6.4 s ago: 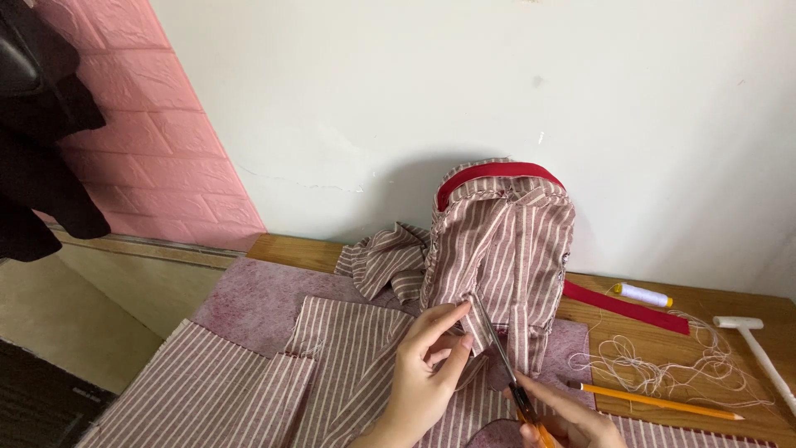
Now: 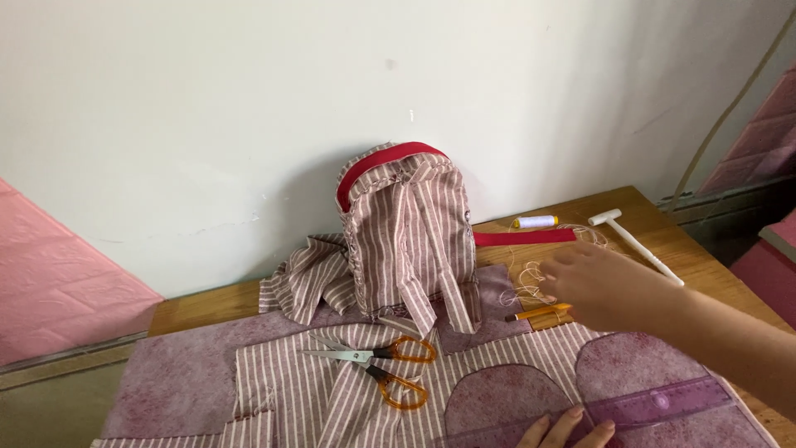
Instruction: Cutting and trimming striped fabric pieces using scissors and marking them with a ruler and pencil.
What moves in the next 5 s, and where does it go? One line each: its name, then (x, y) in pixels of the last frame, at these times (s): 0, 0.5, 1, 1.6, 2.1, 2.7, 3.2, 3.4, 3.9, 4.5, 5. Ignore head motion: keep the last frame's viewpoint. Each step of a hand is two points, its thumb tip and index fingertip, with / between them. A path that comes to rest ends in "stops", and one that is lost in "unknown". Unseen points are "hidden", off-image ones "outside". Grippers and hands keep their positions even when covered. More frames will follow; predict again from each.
orange pencil: (560, 309) (651, 220) (517, 340) (563, 344) (618, 303) (554, 276) (552, 279) (548, 285) stops
large striped fabric sheet with cutouts: (342, 404) (342, 404) (342, 404) (342, 404) (342, 404) (342, 404) (342, 404) outside outside outside outside
left hand: (611, 445)/(613, 433) outside/(628, 443) outside outside outside outside outside outside outside outside outside
right hand: (569, 309)/(544, 288) (638, 230)/(646, 214) (509, 343)/(510, 350) (513, 344)/(526, 368) (574, 261)/(581, 255) (580, 275)/(573, 253) (578, 282)/(567, 257) (565, 284)/(552, 265) outside outside outside

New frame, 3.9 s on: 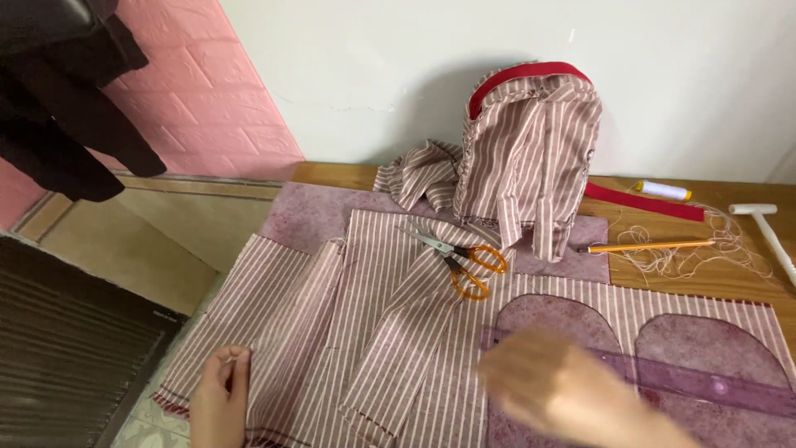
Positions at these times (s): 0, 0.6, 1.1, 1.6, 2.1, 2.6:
large striped fabric sheet with cutouts: (398, 326) (396, 336) stops
left hand: (246, 357)/(246, 354) (267, 374)/(262, 361) outside/(345, 390) outside/(330, 446) (277, 391)/(250, 337) (316, 360)/(305, 335)
right hand: (489, 386)/(479, 387) outside (390, 423)/(379, 416) outside/(369, 400) outside/(373, 426) outside/(375, 433)

